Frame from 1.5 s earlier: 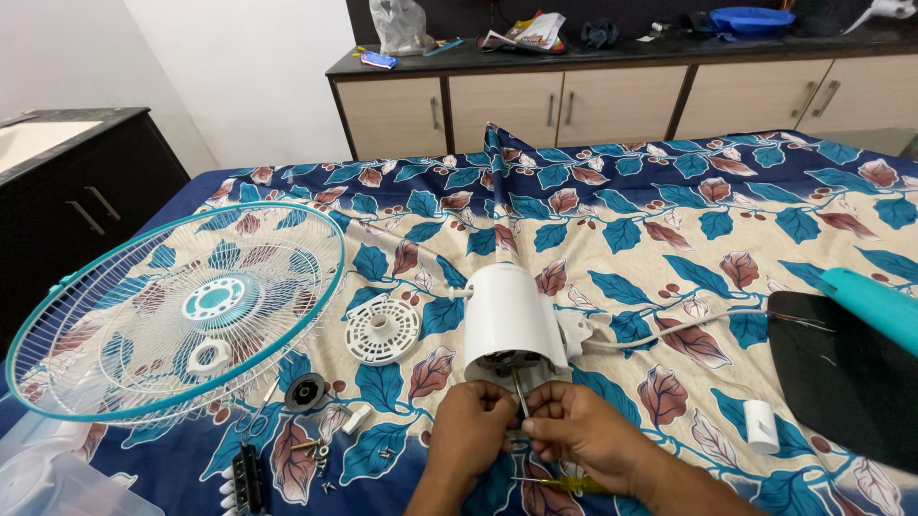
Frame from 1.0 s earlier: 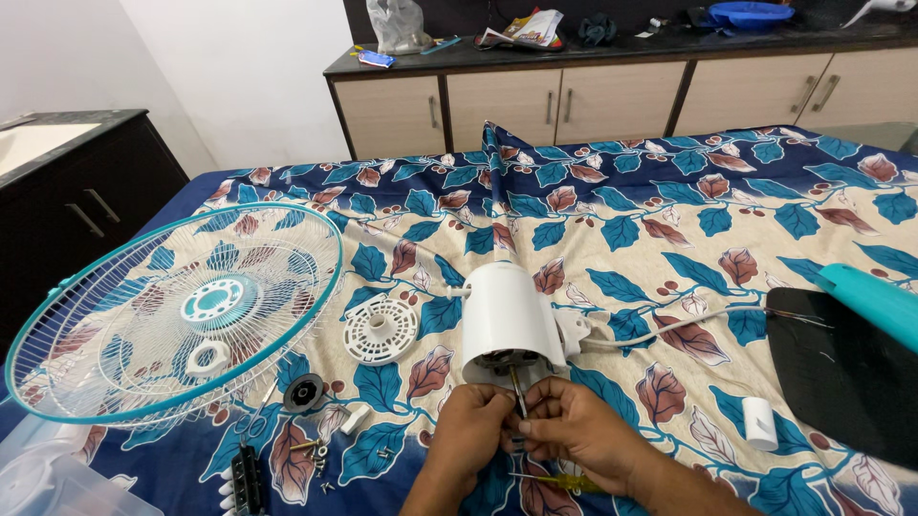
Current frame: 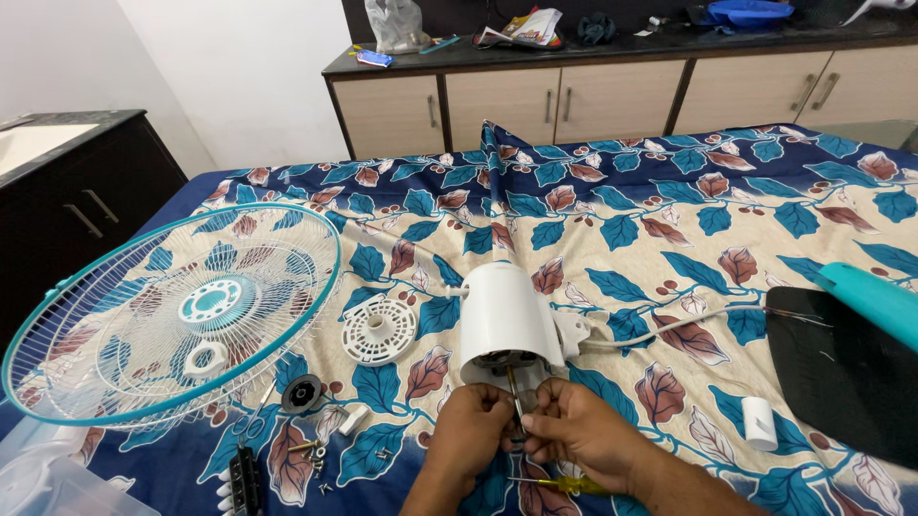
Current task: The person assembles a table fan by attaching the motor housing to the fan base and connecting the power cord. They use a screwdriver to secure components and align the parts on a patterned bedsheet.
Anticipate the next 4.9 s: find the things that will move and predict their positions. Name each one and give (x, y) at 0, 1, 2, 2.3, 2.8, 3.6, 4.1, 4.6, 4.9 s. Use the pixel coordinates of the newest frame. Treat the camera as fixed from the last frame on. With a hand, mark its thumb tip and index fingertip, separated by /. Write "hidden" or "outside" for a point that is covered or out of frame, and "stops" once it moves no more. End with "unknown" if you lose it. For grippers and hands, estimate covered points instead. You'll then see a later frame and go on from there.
white fan motor housing with cord: (508, 320) (505, 320) (507, 319) (507, 320) (507, 319) (505, 319) (506, 317) (519, 299) (517, 299)
left hand: (509, 404)/(514, 415) (499, 395)/(514, 416) (507, 398)/(516, 412) (508, 403)/(517, 417) (506, 401)/(517, 417) (474, 371)/(451, 357) (474, 360)/(463, 348) (515, 384)/(509, 351) (511, 385)/(506, 352)
right hand: (526, 416)/(536, 409) (525, 417)/(529, 412) (524, 420)/(535, 410) (524, 418)/(534, 412) (525, 423)/(530, 413) (530, 414)/(517, 411) (564, 363)/(527, 368) (575, 354)/(532, 353) (568, 361)/(532, 362)

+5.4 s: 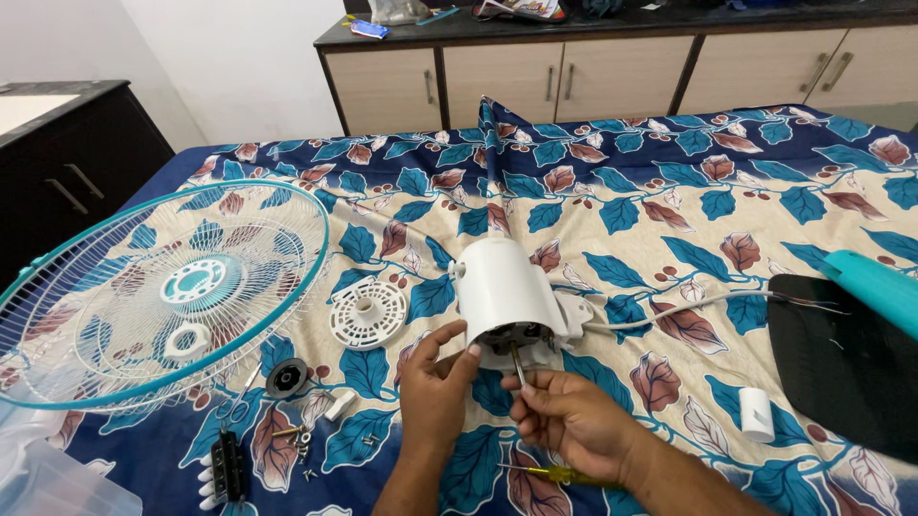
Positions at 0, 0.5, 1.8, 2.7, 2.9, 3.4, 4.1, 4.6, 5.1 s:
white fan motor housing with cord: (509, 297) (510, 297) (513, 305) (515, 315) stops
yellow-handled screwdriver: (565, 474) (565, 474) (565, 474) (565, 474) (565, 474) (564, 466) (529, 461) (277, 492) (266, 466)
left hand: (475, 351)/(464, 328) (480, 352)/(467, 329) (484, 357)/(464, 334) outside/(544, 493) outside (520, 510)/(513, 501) outside/(516, 514) outside outside
right hand: (527, 385)/(505, 386) (520, 384)/(523, 392) (519, 409)/(503, 390) (538, 405)/(521, 394) (557, 404)/(551, 378) outside/(589, 483) (601, 508)/(602, 437) outside/(585, 485) outside/(586, 492)

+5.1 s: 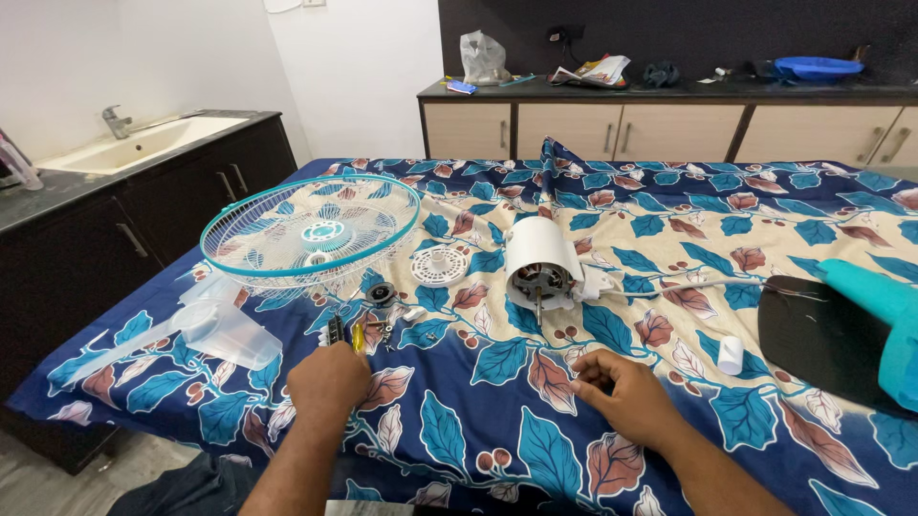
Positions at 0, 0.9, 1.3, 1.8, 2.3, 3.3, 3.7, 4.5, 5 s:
round white perforated motor cover: (438, 265) (438, 265) (438, 265) (438, 265) (438, 265) (441, 259) (444, 265) (503, 309) (535, 296)
left hand: (358, 353)/(345, 369) (508, 383)/(478, 335) (510, 384)/(480, 335) (511, 377)/(485, 338) (558, 277)/(512, 237) (478, 278)/(459, 266) (462, 279)/(443, 248) (463, 283)/(492, 278) (465, 287)/(503, 310)
right hand: (574, 387)/(577, 374) (572, 393)/(577, 379) (575, 424)/(574, 395) (619, 292)/(641, 274) (601, 299)/(615, 265) (590, 301)/(603, 266) (589, 303)/(605, 267) (586, 310)/(601, 245) (572, 309)/(568, 293)

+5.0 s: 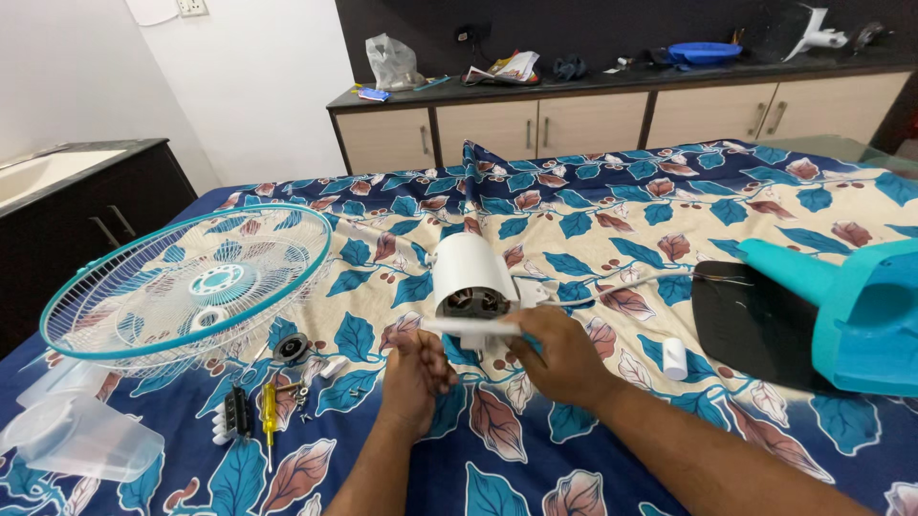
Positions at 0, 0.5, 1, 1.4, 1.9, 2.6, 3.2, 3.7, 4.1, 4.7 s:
round white perforated motor cover: (470, 327) (490, 344) (493, 343) (485, 341) (480, 336) (484, 336) (498, 323) (497, 324) (495, 326) (494, 318)
left hand: (389, 331)/(438, 348) (477, 361)/(474, 345) (448, 357)/(446, 314) (477, 374)/(443, 311) (482, 357)/(451, 326) (479, 352)/(426, 275) (482, 327)/(438, 280) (473, 325)/(435, 283) (473, 325)/(429, 278) (510, 356)/(488, 313)
right hand: (509, 341)/(503, 323) (515, 359)/(510, 342) (516, 360)/(506, 340) (507, 356)/(510, 347) (502, 350)/(513, 339) (499, 366)/(514, 264) (506, 350)/(510, 265) (508, 347)/(510, 268) (507, 354)/(519, 270) (505, 348)/(512, 309)

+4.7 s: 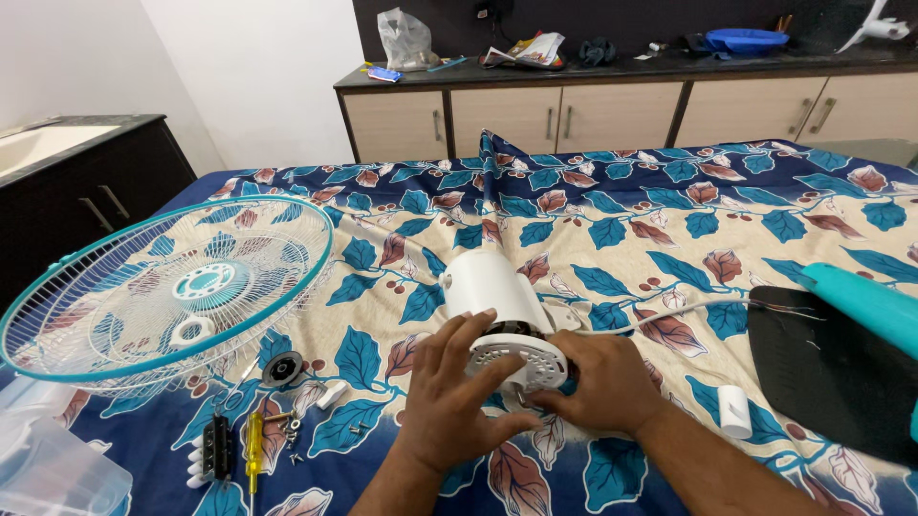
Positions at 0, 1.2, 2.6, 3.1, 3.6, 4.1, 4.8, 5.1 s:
round white perforated motor cover: (516, 361) (505, 350) (508, 351) (510, 335) (506, 345) stops
left hand: (539, 419)/(514, 363) (540, 384)/(466, 326) (495, 387)/(463, 332) (486, 345)/(450, 304) (485, 345)/(454, 297) (491, 348)/(470, 311) (492, 344)/(454, 297) (492, 340)/(455, 304)
right hand: (530, 400)/(539, 351) (521, 371)/(525, 301) (535, 387)/(533, 311) (537, 355)/(526, 331) (539, 341)/(537, 322) (534, 348)/(538, 329) (539, 333)/(540, 295) (540, 325)/(538, 294)

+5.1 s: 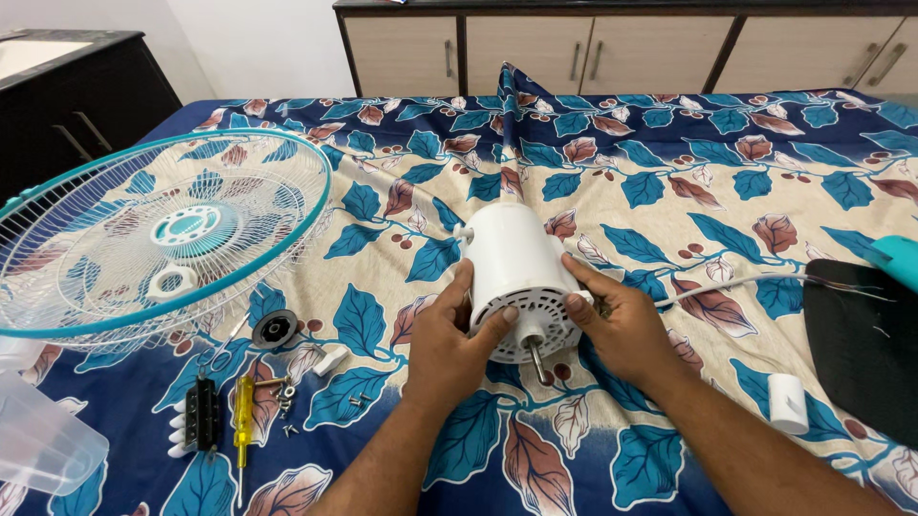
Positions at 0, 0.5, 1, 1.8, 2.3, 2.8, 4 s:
white fan motor housing with cord: (515, 254) (513, 256) (513, 261) (513, 235) stops
round white perforated motor cover: (528, 322) (528, 324) (530, 332) (544, 300) (537, 315) (534, 313) (526, 308)
left hand: (512, 313)/(469, 267) (513, 318)/(469, 270) (510, 364)/(455, 278) (524, 315)/(474, 267) (517, 313)/(490, 262) (516, 309)/(489, 271) (504, 302)/(476, 273)
right hand: (568, 298)/(564, 260) (567, 302)/(566, 262) (565, 336)/(569, 267) (581, 296)/(565, 292) (570, 303)/(568, 285) (568, 304)/(569, 289) (547, 363)/(562, 259)

